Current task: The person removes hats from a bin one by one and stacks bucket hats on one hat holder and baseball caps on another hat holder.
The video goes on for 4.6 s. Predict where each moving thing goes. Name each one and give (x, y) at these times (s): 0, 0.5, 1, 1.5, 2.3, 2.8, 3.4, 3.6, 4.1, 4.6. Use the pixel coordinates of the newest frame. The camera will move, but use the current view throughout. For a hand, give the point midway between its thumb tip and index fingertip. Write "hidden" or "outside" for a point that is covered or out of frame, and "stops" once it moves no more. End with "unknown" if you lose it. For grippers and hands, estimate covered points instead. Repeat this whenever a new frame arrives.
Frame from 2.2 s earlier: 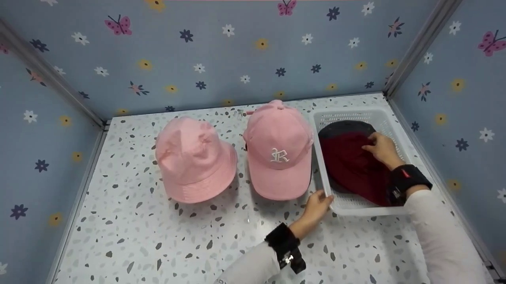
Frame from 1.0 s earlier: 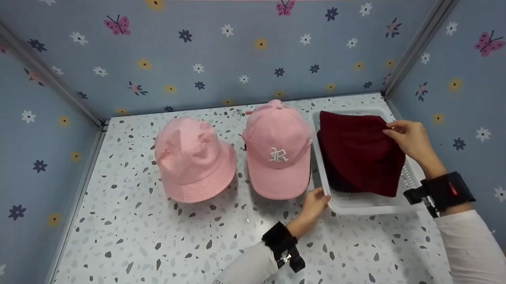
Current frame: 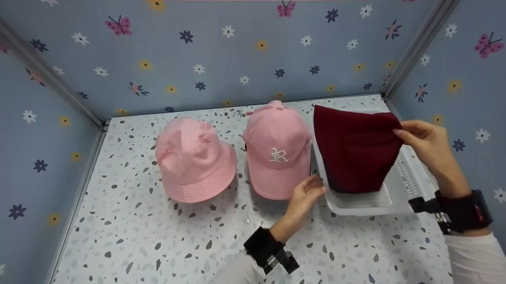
maroon bucket hat: (356, 148) (346, 155) (329, 158) (317, 160) (284, 157) (287, 157) (283, 165) (282, 177) (264, 173) (246, 149)
left hand: (315, 178) (302, 165) (294, 170) (287, 174) (262, 172) (269, 172) (266, 177) (255, 179) (222, 179) (195, 178)
right hand: (388, 126) (380, 133) (359, 137) (345, 134) (288, 181) (280, 179) (289, 174) (295, 170) (293, 155) (289, 143)

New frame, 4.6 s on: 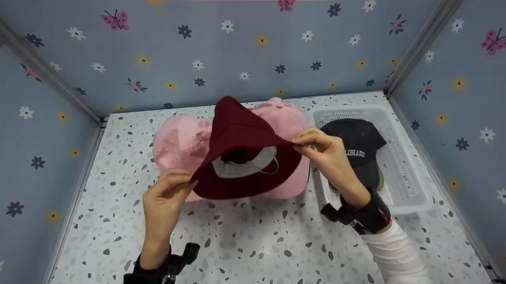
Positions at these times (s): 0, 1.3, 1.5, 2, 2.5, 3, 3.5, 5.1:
maroon bucket hat: (244, 148) (202, 103) (195, 95) (178, 97) (177, 117) (180, 134) (182, 146) (190, 152)
left hand: (191, 178) (135, 134) (130, 128) (124, 121) (130, 134) (134, 146) (139, 157) (150, 157)
right hand: (288, 143) (260, 105) (252, 100) (229, 101) (224, 121) (226, 127) (222, 135) (224, 143)

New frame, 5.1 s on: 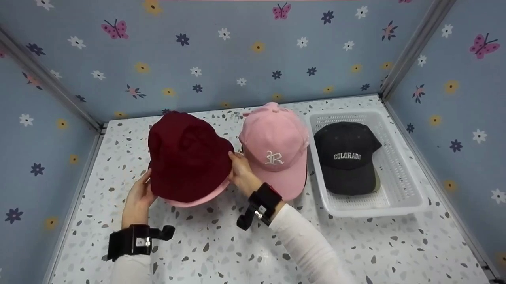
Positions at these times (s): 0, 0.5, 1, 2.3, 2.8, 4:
left hand: (149, 162) (151, 169) (152, 184) (162, 181) (161, 183) (179, 173)
right hand: (222, 147) (220, 155) (220, 168) (218, 172) (221, 177) (272, 161)

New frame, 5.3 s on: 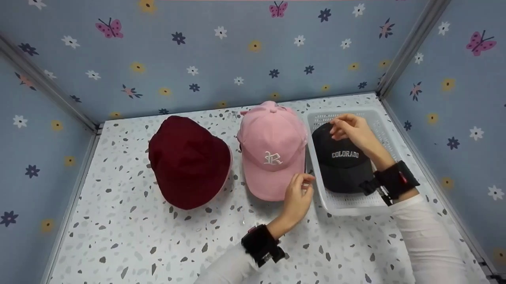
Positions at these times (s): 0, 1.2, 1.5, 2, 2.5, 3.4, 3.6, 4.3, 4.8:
black Colorado baseball cap: (344, 156) (344, 156) (343, 156) (343, 155) (343, 158) (344, 159) (345, 157) (349, 149) (354, 144)
left hand: (307, 178) (319, 185) (319, 186) (320, 186) (320, 186) (319, 186) (319, 186) (315, 186) (311, 181)
right hand: (327, 118) (346, 117) (347, 120) (345, 128) (344, 133) (344, 134) (346, 132) (358, 122) (368, 118)

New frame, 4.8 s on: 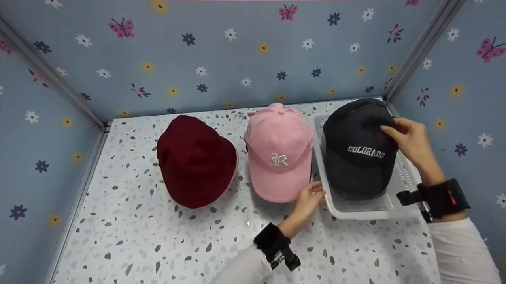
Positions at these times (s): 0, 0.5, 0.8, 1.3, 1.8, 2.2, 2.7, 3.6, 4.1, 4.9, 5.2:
black Colorado baseball cap: (361, 148) (356, 148) (352, 150) (345, 150) (335, 142) (323, 132) (308, 124) (298, 128) (298, 132) (296, 119) (293, 118)
left hand: (317, 184) (316, 175) (315, 177) (308, 179) (296, 176) (287, 172) (277, 168) (260, 162) (237, 127) (243, 98) (241, 98)
right hand: (376, 122) (379, 125) (376, 128) (372, 129) (368, 129) (361, 136) (342, 144) (325, 155) (328, 158) (325, 144) (320, 142)

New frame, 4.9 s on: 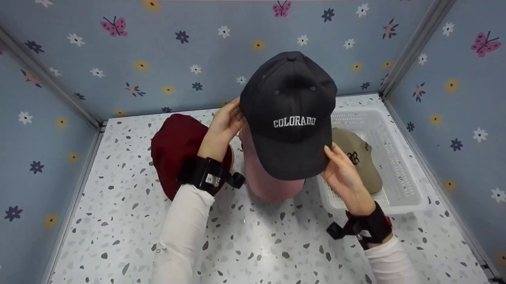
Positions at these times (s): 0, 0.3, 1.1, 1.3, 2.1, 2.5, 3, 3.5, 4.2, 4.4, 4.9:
black Colorado baseball cap: (289, 116) (286, 115) (279, 127) (279, 131) (277, 140) (276, 143) (276, 147) stops
left hand: (237, 96) (235, 96) (234, 109) (234, 112) (239, 122) (237, 127) (237, 132) (237, 133) (237, 132) stops
right hand: (319, 141) (314, 139) (305, 147) (304, 151) (303, 161) (302, 164) (301, 169) (297, 169) (306, 122) (304, 118) (301, 120)

